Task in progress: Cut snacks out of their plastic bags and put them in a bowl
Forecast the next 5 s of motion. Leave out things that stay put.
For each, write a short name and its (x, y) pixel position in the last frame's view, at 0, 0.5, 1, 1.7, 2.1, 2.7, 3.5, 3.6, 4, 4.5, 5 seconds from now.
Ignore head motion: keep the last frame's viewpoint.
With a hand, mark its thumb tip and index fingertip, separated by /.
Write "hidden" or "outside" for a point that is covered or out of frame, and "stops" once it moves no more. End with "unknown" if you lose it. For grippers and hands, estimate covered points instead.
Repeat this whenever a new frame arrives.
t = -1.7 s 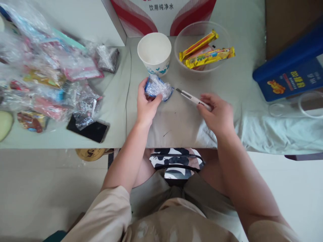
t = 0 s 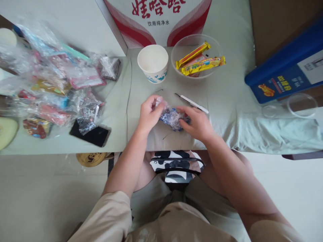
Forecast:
blue cookie packets: (174, 118) (178, 116) (181, 114) (181, 115) (181, 115) (181, 115) (181, 115) (181, 115) (181, 116) (181, 116) (185, 112)
clear plastic wrap: (170, 114) (176, 114) (178, 112) (178, 113) (178, 113) (178, 113) (178, 114) (178, 114) (178, 114) (179, 113) (180, 110)
left hand: (165, 102)/(163, 101) (155, 103)/(158, 101) (168, 110)/(168, 107) (166, 109)/(168, 111) (165, 109)/(168, 111) (166, 111)/(168, 112) (166, 112)/(168, 113) (166, 112)/(168, 114) (166, 112)/(168, 114) (169, 115)/(169, 114) (160, 104)/(159, 107)
right hand: (181, 120)/(175, 110) (202, 109)/(195, 108) (193, 112)/(187, 108) (192, 113)/(189, 112) (192, 113)/(189, 113) (192, 114)/(188, 113) (190, 115)/(187, 114) (190, 114)/(186, 114) (189, 115)/(186, 115) (191, 114)/(188, 113) (213, 108)/(208, 104)

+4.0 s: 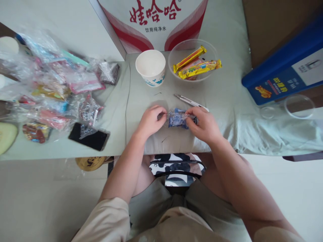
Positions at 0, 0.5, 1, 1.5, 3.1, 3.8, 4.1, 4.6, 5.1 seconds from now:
blue cookie packets: (179, 119) (179, 119) (182, 115) (178, 121) (178, 118) (199, 99) (199, 63) (193, 56) (193, 56)
clear plastic wrap: (176, 116) (177, 116) (178, 113) (158, 137) (164, 135) (164, 122) (167, 127) (151, 144) (161, 122)
left hand: (164, 115)/(167, 116) (168, 118)/(168, 117) (157, 107)/(157, 111) (163, 125)/(163, 123) (165, 121)/(163, 115) (145, 111)/(143, 105) (145, 112)/(142, 107) (152, 124)/(145, 119) (145, 100)/(145, 98)
right hand: (187, 117)/(184, 118) (190, 117)/(186, 116) (210, 111)/(205, 106) (187, 124)/(184, 126) (177, 126)/(175, 108) (205, 99)/(193, 100) (207, 75)/(211, 68) (168, 126)/(168, 104) (186, 105)/(188, 105)

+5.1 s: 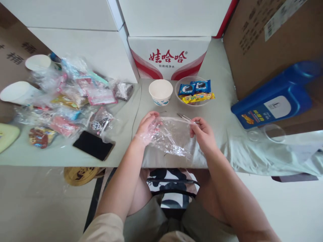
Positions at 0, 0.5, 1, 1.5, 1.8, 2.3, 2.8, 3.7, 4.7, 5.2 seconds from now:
clear plastic wrap: (168, 136) (171, 132) (173, 133) (177, 134) (177, 133) (176, 134) (176, 136) (175, 136) (174, 134) (172, 131)
left hand: (157, 117)/(156, 115) (163, 125)/(159, 112) (158, 121)/(155, 114) (155, 119)/(150, 113) (156, 119)/(151, 114) (159, 121)/(156, 117) (159, 122)/(157, 119) (160, 121)/(159, 120) (146, 110)/(144, 116) (149, 117)/(138, 106)
right hand: (190, 124)/(191, 124) (188, 126)/(193, 117) (207, 119)/(211, 115) (207, 118)/(210, 117) (206, 119)/(209, 117) (203, 120)/(204, 119) (199, 123)/(200, 121) (195, 124)/(194, 124) (203, 123)/(203, 121) (199, 124)/(207, 113)

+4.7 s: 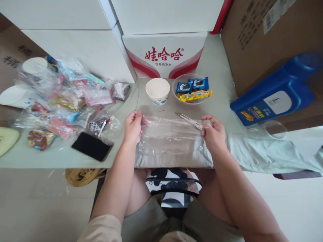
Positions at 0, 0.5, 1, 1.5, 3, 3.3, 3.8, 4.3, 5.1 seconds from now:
clear plastic wrap: (172, 133) (170, 130) (171, 127) (170, 128) (176, 148) (175, 137) (169, 129) (169, 131) (170, 132)
left hand: (143, 109)/(141, 116) (147, 117)/(135, 106) (149, 122)/(147, 116) (144, 116)/(143, 120) (161, 125)/(157, 124) (157, 123)/(151, 114) (133, 113)/(147, 108) (164, 126)/(163, 122) (157, 113)/(159, 124)
right hand: (201, 121)/(202, 119) (197, 122)/(205, 111) (196, 125)/(195, 121) (200, 126)/(199, 128) (178, 135)/(182, 138) (185, 126)/(188, 130) (181, 131)/(184, 132) (178, 131)/(175, 126) (178, 127)/(183, 132)

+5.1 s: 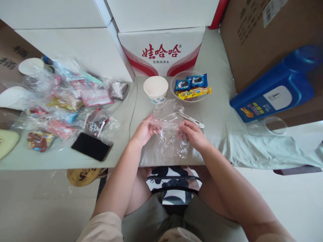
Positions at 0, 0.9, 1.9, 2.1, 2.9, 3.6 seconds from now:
left hand: (156, 112)/(157, 123) (164, 123)/(163, 127) (167, 125)/(165, 129) (167, 124)/(165, 128) (165, 128)/(162, 123) (159, 117)/(159, 123)
right hand: (177, 125)/(181, 130) (174, 129)/(176, 131) (173, 134)/(173, 135) (172, 133)/(174, 135) (178, 129)/(182, 119) (195, 122)/(188, 131)

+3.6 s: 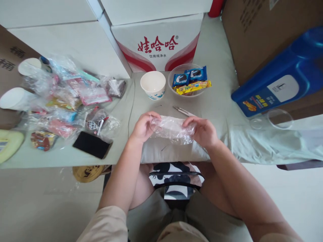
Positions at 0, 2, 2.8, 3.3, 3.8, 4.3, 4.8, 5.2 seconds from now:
clear plastic wrap: (173, 129) (154, 85) hidden hidden hidden hidden hidden hidden
dark red and white snack in clear plastic: (96, 122) (96, 122) (96, 122) (102, 130) (148, 137) (159, 131) (166, 131) (169, 121)
left hand: (156, 114)/(156, 120) (158, 76)/(159, 73) (114, 115)/(109, 133) (82, 116)/(86, 135) (88, 115)/(88, 135) (156, 119)/(153, 122) (164, 115)/(161, 117) (163, 113)/(164, 109)
right hand: (192, 118)/(186, 127) (174, 115)/(174, 121) unknown

